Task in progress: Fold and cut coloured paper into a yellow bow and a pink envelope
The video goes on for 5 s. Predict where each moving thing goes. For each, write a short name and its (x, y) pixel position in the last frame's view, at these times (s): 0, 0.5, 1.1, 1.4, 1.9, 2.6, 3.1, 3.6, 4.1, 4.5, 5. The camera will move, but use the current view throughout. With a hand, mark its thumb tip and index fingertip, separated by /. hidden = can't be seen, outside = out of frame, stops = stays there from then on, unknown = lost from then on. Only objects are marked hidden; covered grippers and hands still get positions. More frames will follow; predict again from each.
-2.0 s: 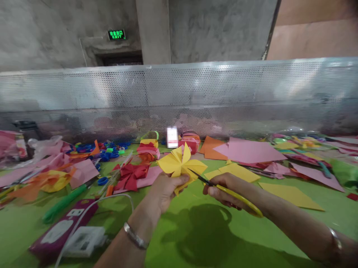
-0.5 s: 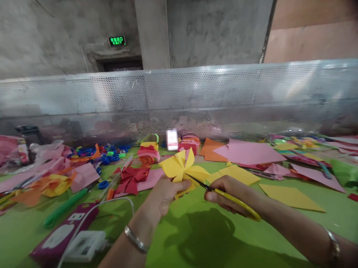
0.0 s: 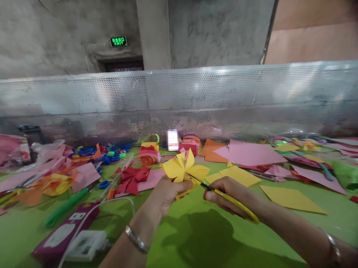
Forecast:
yellow folded paper bow: (185, 170) (185, 172) (184, 172) (179, 168) (187, 171) (188, 175) (179, 170) (191, 178) (169, 165) (177, 169) (178, 169)
scissors with yellow and red handles: (221, 194) (222, 195) (221, 196) (224, 196) (215, 188) (213, 187) (226, 172) (216, 185) (214, 196) stops
left hand: (197, 184)/(193, 174) (198, 185)/(192, 174) (197, 185)/(193, 174) (190, 179)/(186, 168) (199, 183)/(197, 173) (194, 177)/(191, 173) (184, 172)/(180, 167) (194, 180)/(191, 173) (172, 169)/(166, 162) (181, 172)/(177, 167) (181, 172)/(178, 169)
right hand: (202, 200)/(220, 206) (203, 202)/(220, 206) (204, 202)/(217, 207) (211, 205)/(210, 203) (199, 192)/(202, 180) (203, 188)/(199, 179) (212, 175)/(216, 170) (203, 183)/(203, 176) (201, 194)/(211, 200) (198, 195)/(210, 202) (198, 196)/(209, 203)

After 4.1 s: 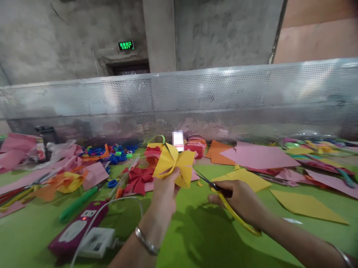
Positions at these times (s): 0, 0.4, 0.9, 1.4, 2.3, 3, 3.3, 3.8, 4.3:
yellow folded paper bow: (176, 165) (184, 170) (185, 170) (186, 171) (188, 172) (191, 175) (194, 176) (194, 176) (187, 173)
scissors with yellow and red handles: (223, 198) (222, 201) (221, 200) (221, 201) (221, 200) (222, 201) (220, 201) (220, 201) (255, 183)
left hand: (179, 169)/(172, 162) (188, 173)/(184, 168) (188, 173)/(185, 170) (188, 173)/(186, 171) (190, 176)/(189, 174) (194, 177)/(193, 174) (198, 180)/(196, 174) (198, 180)/(195, 176) (190, 177)/(187, 174)
right hand: (209, 196)/(219, 202) (206, 197)/(218, 204) (206, 198)/(217, 205) (205, 199)/(217, 207) (206, 200)/(219, 206) (205, 199)/(220, 206) (205, 199)/(216, 204) (206, 199)/(218, 205) (253, 182)/(244, 182)

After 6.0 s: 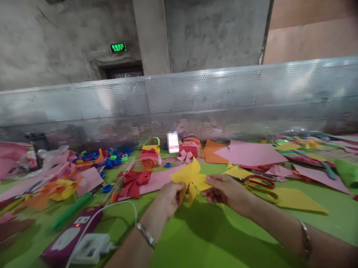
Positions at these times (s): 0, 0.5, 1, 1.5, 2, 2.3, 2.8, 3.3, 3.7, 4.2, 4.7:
yellow folded paper bow: (190, 181) (195, 184) (197, 185) (190, 177) (211, 231) (207, 235) (211, 240) (210, 240) (209, 241) (212, 240) (210, 235)
thin metal blade: (269, 212) (269, 212) (269, 212) (269, 212) (269, 212) (264, 208) (258, 239) (249, 224) (251, 243) (248, 245) (245, 252)
left hand: (187, 183)/(189, 181) (194, 185)/(193, 183) (198, 184)/(192, 179) (191, 177)/(185, 173) (209, 227)/(212, 215) (207, 235)/(213, 221) (210, 237)/(221, 227) (209, 237)/(217, 231) (206, 237)/(216, 227) (227, 233)/(235, 216) (230, 257)/(235, 227)
right hand: (202, 179)/(206, 185) (201, 183)/(205, 187) (205, 182)/(205, 176) (227, 155)/(223, 155) (282, 207)/(282, 216) (279, 205)/(278, 216) (265, 227)/(264, 242) (250, 212)/(254, 226) (251, 229)/(255, 244) (255, 239)/(250, 247) (247, 246)/(239, 255)

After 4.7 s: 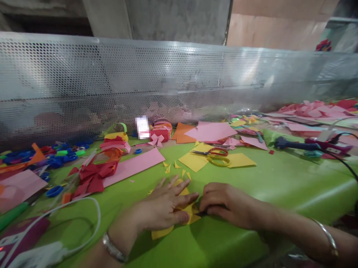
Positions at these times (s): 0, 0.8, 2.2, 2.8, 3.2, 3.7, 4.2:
yellow folded paper bow: (178, 208) (180, 209) (174, 205) (173, 206) (171, 210) (170, 209) (172, 206)
thin metal blade: (201, 214) (202, 221) (197, 227) (188, 220) (186, 224) (192, 241) (201, 232)
left hand: (193, 220)/(198, 195) (194, 223)/(199, 198) (167, 220)/(161, 206) (163, 219)/(164, 212) (159, 213)/(161, 215) (154, 212)/(155, 216) (160, 213)/(161, 218)
right hand: (206, 207)/(200, 215) (216, 220)/(211, 223) (204, 230)/(199, 234) (204, 230)/(197, 233) (204, 236)/(193, 229) (216, 254)/(202, 243) (214, 242)/(206, 237)

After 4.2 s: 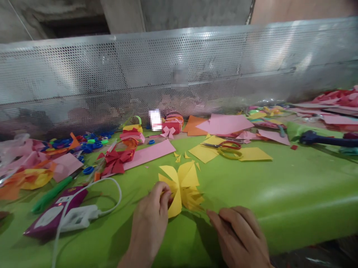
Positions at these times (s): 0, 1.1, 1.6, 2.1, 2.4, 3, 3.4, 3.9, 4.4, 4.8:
yellow folded paper bow: (180, 188) (177, 190) (175, 191) (176, 192) (176, 192) (178, 191) (175, 179) (179, 178) (181, 178) (181, 188)
thin metal blade: (204, 210) (188, 212) (190, 208) (190, 208) (190, 209) (198, 222) (204, 201) (194, 193) (191, 196) (193, 197)
left hand: (169, 192)/(170, 197) (166, 196)/(169, 200) (165, 193)/(169, 195) (163, 200)/(166, 190) (172, 198)/(171, 187) (169, 194)/(174, 189) (166, 178)/(167, 173) (170, 177)/(169, 172) (171, 177)/(169, 172) (172, 189)/(176, 185)
right hand: (216, 220)/(209, 216) (207, 226)/(197, 218) (205, 228)/(197, 215) (208, 227)/(199, 216) (210, 227)/(200, 222) (223, 229)/(211, 228) (218, 203)/(214, 203) (203, 195)/(204, 192) (203, 197)/(198, 196) (198, 200)/(191, 206)

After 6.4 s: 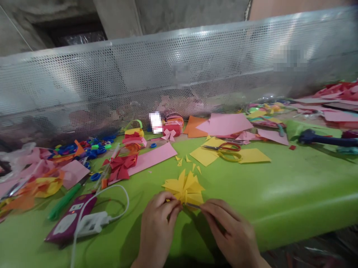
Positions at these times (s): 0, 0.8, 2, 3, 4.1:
yellow folded paper bow: (184, 191) (180, 195) (183, 198) (180, 200) (178, 200)
thin metal blade: (195, 206) (186, 218) (178, 225) (232, 175) (228, 166)
left hand: (179, 204)/(182, 205) (173, 223)/(180, 214) outside/(179, 218) (175, 220)/(171, 201) (107, 176)/(120, 175)
right hand: (208, 210)/(199, 210) (203, 232)/(190, 230) (191, 249)/(181, 235) (252, 189)/(245, 177) (200, 212)/(192, 204)

